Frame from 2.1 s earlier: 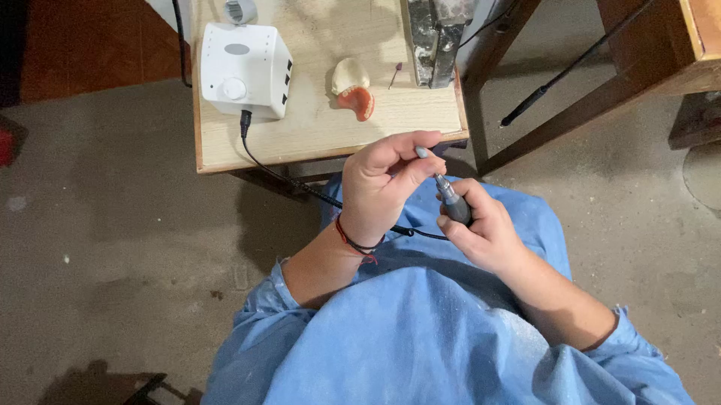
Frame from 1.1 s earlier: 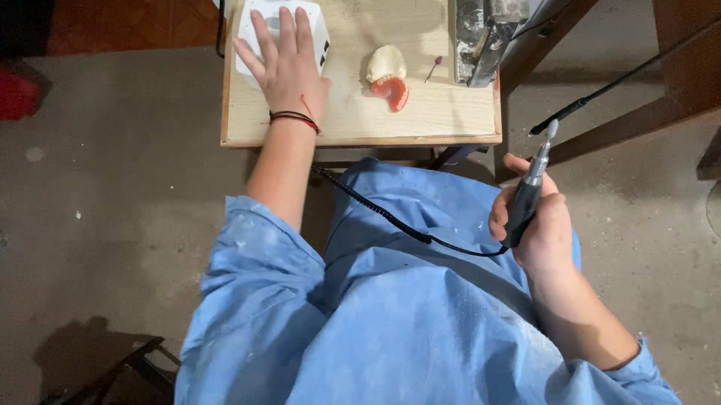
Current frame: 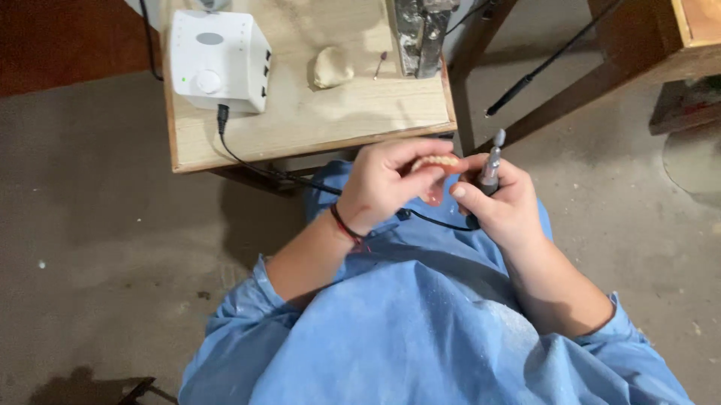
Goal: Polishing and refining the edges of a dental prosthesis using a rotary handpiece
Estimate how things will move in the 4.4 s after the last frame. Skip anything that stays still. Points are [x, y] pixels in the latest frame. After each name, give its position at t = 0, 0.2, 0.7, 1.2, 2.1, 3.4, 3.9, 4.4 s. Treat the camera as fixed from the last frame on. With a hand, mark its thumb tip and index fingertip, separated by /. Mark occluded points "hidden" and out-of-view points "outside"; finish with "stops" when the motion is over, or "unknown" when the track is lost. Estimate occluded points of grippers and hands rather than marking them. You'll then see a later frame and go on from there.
corded rotary handpiece with polishing tip: [489, 178] [515, 188] [497, 206] [478, 212] [477, 209] [478, 209] [477, 211] [477, 219]
pink upper denture: [435, 174] [456, 194] [446, 194] [447, 198] [445, 197] [448, 198] stops
left hand: [439, 174]/[451, 148] [473, 228]/[474, 152] [457, 236]/[464, 159] [452, 236]/[468, 167] [450, 233]/[466, 164] [453, 233]/[467, 166] [452, 234]/[469, 167] [451, 239]/[474, 173]
right hand: [452, 189]/[456, 168] [472, 186]/[481, 184] [491, 225]/[482, 210] [465, 231]/[500, 224] [465, 228]/[494, 222] [463, 227]/[493, 226] [463, 229]/[491, 226] [468, 234]/[486, 221]

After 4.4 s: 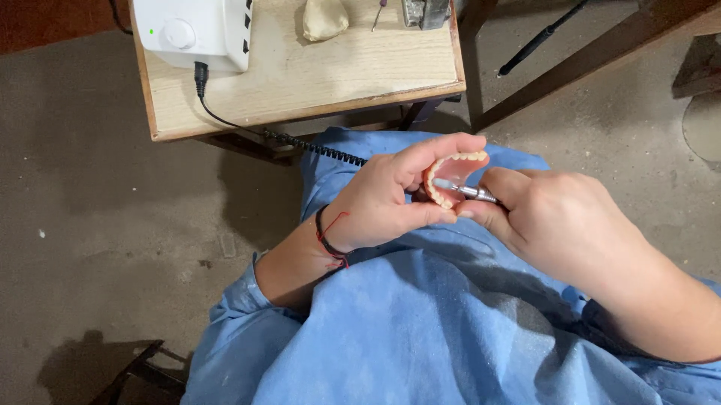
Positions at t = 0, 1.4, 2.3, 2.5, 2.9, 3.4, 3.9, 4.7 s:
corded rotary handpiece with polishing tip: [481, 195] [486, 189] [489, 193] [487, 188] [494, 184] [494, 176] [482, 181] [484, 181]
left hand: [451, 218]/[480, 143] [449, 218]/[484, 148] [448, 221]/[484, 154] [446, 218]/[485, 153] [456, 213]/[476, 138] [453, 204]/[463, 136] stops
right hand: [470, 211]/[491, 196] [466, 209]/[504, 191] [461, 211]/[525, 200] [462, 209]/[505, 186] [477, 208]/[514, 188] [468, 194]/[518, 183] [461, 197]/[512, 188] [462, 196]/[508, 188]

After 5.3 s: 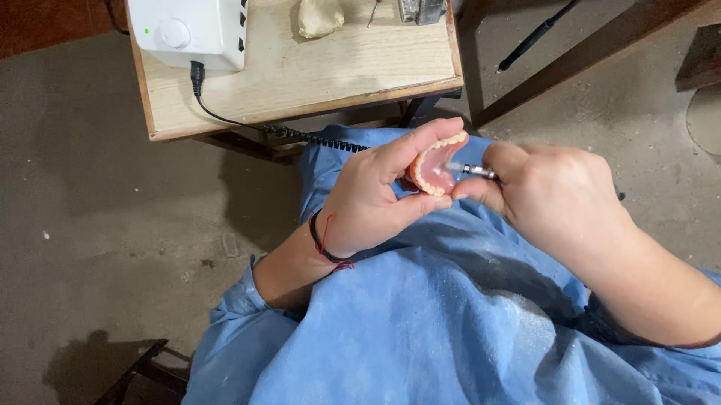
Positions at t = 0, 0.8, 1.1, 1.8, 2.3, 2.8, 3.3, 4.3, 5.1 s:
corded rotary handpiece with polishing tip: [484, 172] [482, 169] [480, 168] [492, 160] [495, 162] [481, 166] [482, 175] [482, 164] [482, 174]
left hand: [448, 199]/[454, 127] [448, 206]/[463, 129] [445, 205]/[469, 132] [447, 203]/[459, 122] [448, 201]/[464, 121] [442, 199]/[467, 126] [438, 185]/[463, 129] [438, 183]/[467, 125] [443, 184]/[466, 119]
right hand: [459, 190]/[510, 181] [459, 201]/[497, 165] [457, 197]/[490, 160] [460, 192]/[521, 169] [463, 194]/[526, 175] [458, 191]/[516, 172] [451, 213]/[516, 181] [444, 203]/[519, 176] [442, 201]/[516, 181]

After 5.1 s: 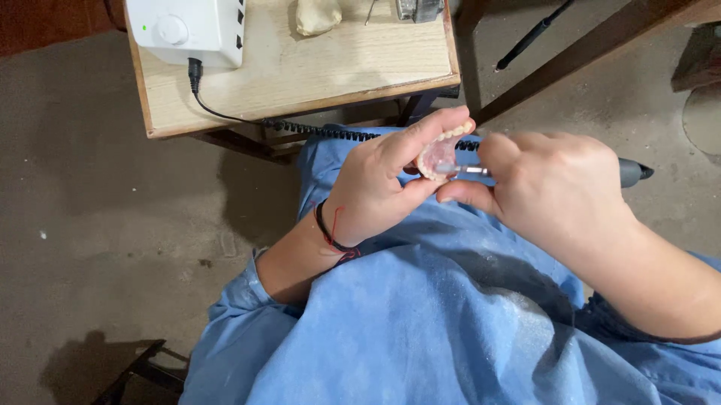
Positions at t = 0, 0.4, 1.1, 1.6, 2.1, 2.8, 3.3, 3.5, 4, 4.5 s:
corded rotary handpiece with polishing tip: [479, 170] [482, 173] [491, 171] [493, 175] [494, 180] [502, 160] [490, 174] [490, 172] [491, 152] [493, 181]
pink upper denture: [438, 155] [438, 155] [433, 149] [435, 152] [439, 160] [449, 172] [443, 166] [444, 166] [442, 166] [437, 161]
left hand: [440, 180]/[462, 115] [437, 181]/[462, 116] [447, 182]/[447, 106] [452, 181]/[450, 109] [461, 195]/[450, 112] [467, 212]/[466, 127] [462, 205]/[465, 129] [460, 205]/[464, 128] [464, 206]/[459, 129] [448, 198]/[427, 127]
right hand: [439, 197]/[513, 177] [440, 199]/[518, 182] [443, 197]/[523, 174] [446, 196]/[525, 177] [453, 209]/[520, 178] [461, 227]/[525, 162] [453, 218]/[509, 168] [451, 217]/[510, 167] [457, 219]/[501, 147] [458, 209]/[499, 166]

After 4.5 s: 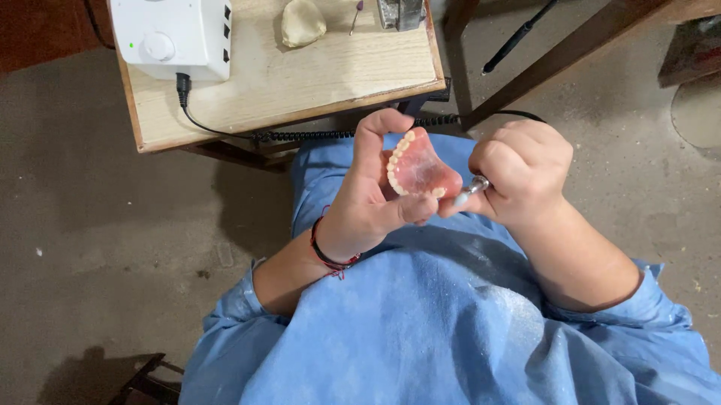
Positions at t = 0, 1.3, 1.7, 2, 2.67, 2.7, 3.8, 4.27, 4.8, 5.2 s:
corded rotary handpiece with polishing tip: [478, 185] [486, 168] [481, 172] [477, 166] [471, 167] [470, 166] [458, 160] [463, 155] [465, 159] [474, 170]
pink upper denture: [420, 168] [409, 174] [407, 179] [402, 174] [399, 166] [398, 166] [387, 155] [392, 156] [390, 157] [406, 177]
left hand: [432, 203]/[410, 134] [434, 205]/[404, 152] [440, 197]/[410, 159] [433, 192]/[403, 158] [429, 185]/[391, 162] [428, 184]/[391, 162] [417, 172]/[378, 147] [422, 167]/[383, 151] [417, 173]/[381, 149] [426, 197]/[402, 163]
right hand: [444, 214]/[484, 170] [445, 193]/[495, 168] [443, 185]/[503, 172] [434, 178]/[509, 170] [432, 177]/[493, 170] [433, 175]/[494, 168] [426, 160]/[484, 169] [423, 159]/[496, 170] [427, 169]/[495, 170] [426, 209]/[490, 165]

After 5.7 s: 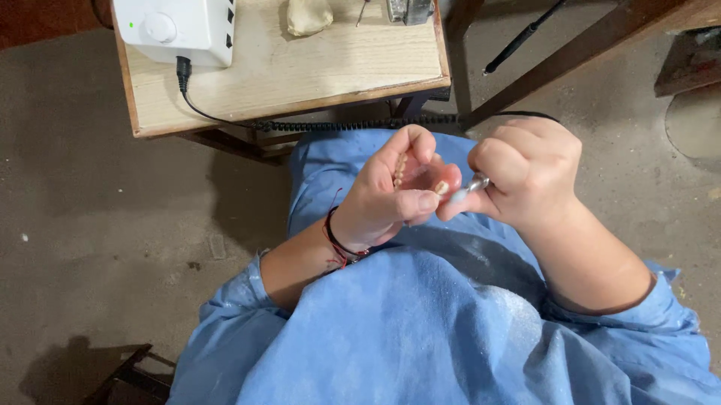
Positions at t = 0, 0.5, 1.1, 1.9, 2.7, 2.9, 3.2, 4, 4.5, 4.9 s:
corded rotary handpiece with polishing tip: [478, 182] [478, 183] [480, 177] [476, 165] [487, 168] [488, 155] [480, 154] [469, 179] [465, 181] [462, 184]
pink upper denture: [426, 175] [427, 180] [417, 187] [418, 185] [430, 170] [438, 165] [433, 175] [433, 179] [432, 188] [431, 190]
left hand: [435, 201]/[422, 164] [438, 205]/[426, 162] [437, 213]/[412, 178] [440, 211]/[415, 173] [448, 199]/[443, 152] [443, 177]/[457, 161] [424, 154]/[443, 166] [427, 152]/[442, 177] [432, 159]/[440, 188] [433, 161]/[439, 192]
right hand: [442, 215]/[485, 170] [440, 211]/[467, 171] [441, 226]/[499, 163] [442, 212]/[504, 159] [451, 191]/[483, 162] [451, 195]/[493, 150] [439, 209]/[488, 149] [437, 212]/[480, 166] [437, 223]/[458, 172] [437, 223]/[459, 176]

